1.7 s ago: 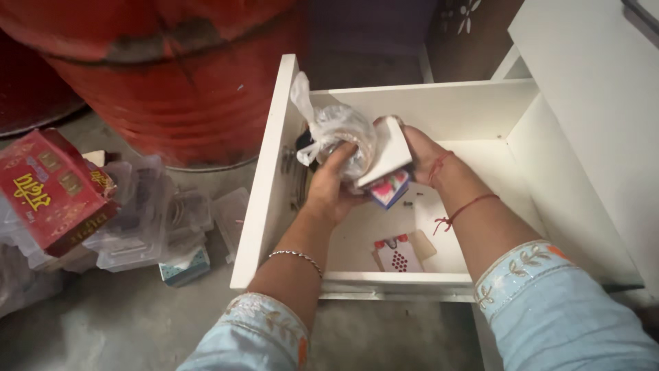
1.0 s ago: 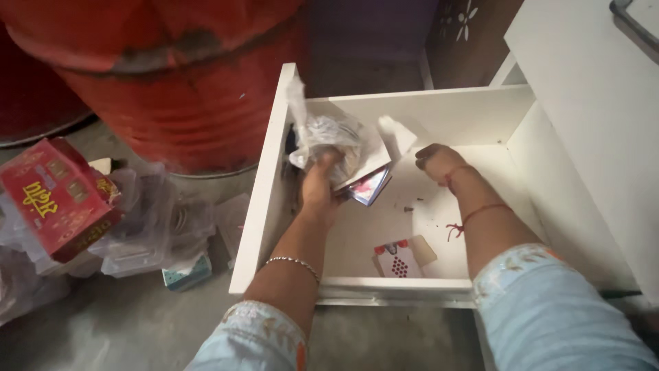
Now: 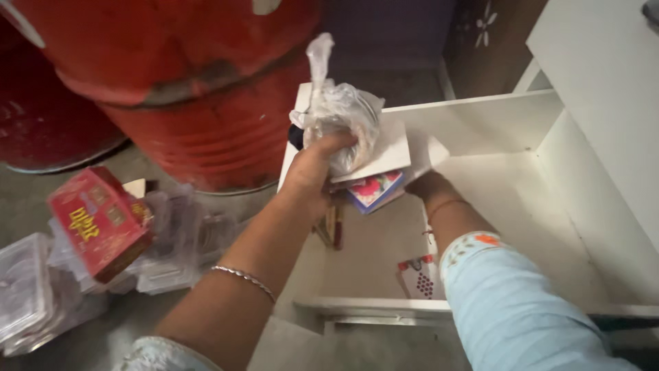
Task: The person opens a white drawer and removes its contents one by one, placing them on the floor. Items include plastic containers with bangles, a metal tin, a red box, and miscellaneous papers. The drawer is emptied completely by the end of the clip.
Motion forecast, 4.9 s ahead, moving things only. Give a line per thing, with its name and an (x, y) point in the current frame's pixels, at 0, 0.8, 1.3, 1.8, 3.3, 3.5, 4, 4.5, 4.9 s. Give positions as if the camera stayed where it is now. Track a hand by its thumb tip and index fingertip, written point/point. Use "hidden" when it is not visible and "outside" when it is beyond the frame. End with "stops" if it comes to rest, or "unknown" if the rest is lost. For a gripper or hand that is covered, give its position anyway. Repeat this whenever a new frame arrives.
bundle of knotted plastic bag, papers and cards: (352, 144) (351, 156) (343, 157) (345, 154) (338, 158) (336, 162) (342, 158) (308, 130) (19, 174)
orange and white printed leaflet: hidden hidden hidden hidden (355, 242) (355, 242) (353, 228) (366, 164) (161, 188)
tan wooden comb: (322, 233) (322, 233) (322, 233) (329, 248) (393, 222) (390, 223) (397, 219) (426, 155) (222, 157)
left hand: (350, 137)/(353, 136) (348, 144)/(357, 143) (340, 146)/(352, 143) (340, 146)/(356, 141) (335, 147)/(348, 140) (337, 152)/(348, 144) (336, 150)/(348, 142) (288, 119)/(306, 116) (57, 162)/(98, 127)
right hand: (380, 170)/(379, 157) (352, 177)/(352, 164) (375, 226)/(369, 212) (372, 267)/(355, 256) (381, 219)/(381, 212) (364, 205)/(367, 199) (375, 201)/(379, 199) (405, 108)/(396, 123) (216, 123)/(226, 132)

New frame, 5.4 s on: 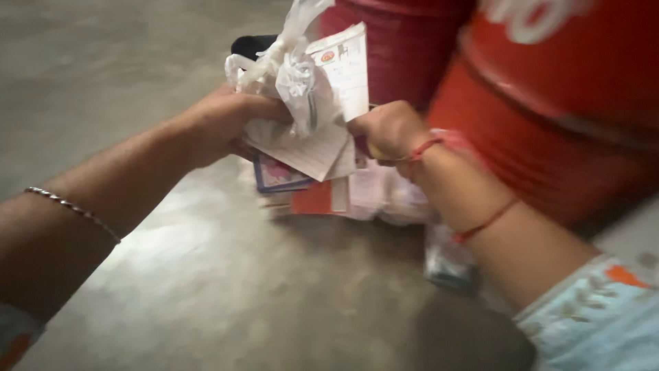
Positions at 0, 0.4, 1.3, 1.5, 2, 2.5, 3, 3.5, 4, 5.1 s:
bundle of knotted plastic bag, papers and cards: (301, 118) (184, 174) (231, 222) (224, 221) (215, 222) stops
flat white rectangular packet: (586, 327) (586, 327) (586, 327) (586, 327) (586, 327) (586, 327) (586, 327) (586, 327) (586, 327) (592, 315)
orange and white printed leaflet: (327, 160) (206, 208) (213, 257) stops
tan wooden comb: (377, 151) (326, 193) (273, 237) (267, 228) (269, 234) stops
left hand: (289, 115)/(301, 95) (167, 175)/(182, 168) (223, 231)/(220, 194) (224, 214)/(220, 190) (311, 178)/(311, 166) outside outside outside outside/(657, 358) (618, 369)/(594, 338)
right hand: (352, 127)/(350, 136) (221, 183)/(232, 191) (265, 224)/(274, 219) (262, 218)/(274, 203) (322, 184)/(323, 169) outside outside outside outside outside

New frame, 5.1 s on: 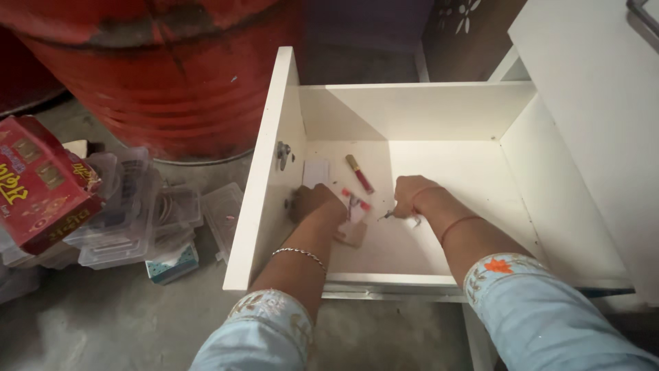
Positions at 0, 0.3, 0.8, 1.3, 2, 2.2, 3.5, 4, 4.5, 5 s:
card of red bindi dots: (352, 214) (362, 225) (353, 226) (330, 195) (306, 61) (194, 40) outside outside outside outside
red lip gloss tube with gold cap: (359, 174) (359, 174) (359, 174) (351, 174) (311, 62) (152, 36) outside outside outside outside
flat white rectangular packet: (316, 177) (343, 189) (351, 189) (315, 164) (306, 2) outside outside outside hidden hidden
left hand: (338, 208)/(321, 196) (359, 223)/(325, 201) (359, 229)/(336, 207) (332, 183)/(317, 179) (334, 79)/(327, 74) (255, 66)/(249, 56) outside outside outside outside
right hand: (402, 209)/(405, 203) (384, 205)/(384, 201) (370, 182)/(373, 188) (358, 178)/(372, 188) (334, 92)/(335, 97) (258, 87)/(272, 86) outside outside outside outside

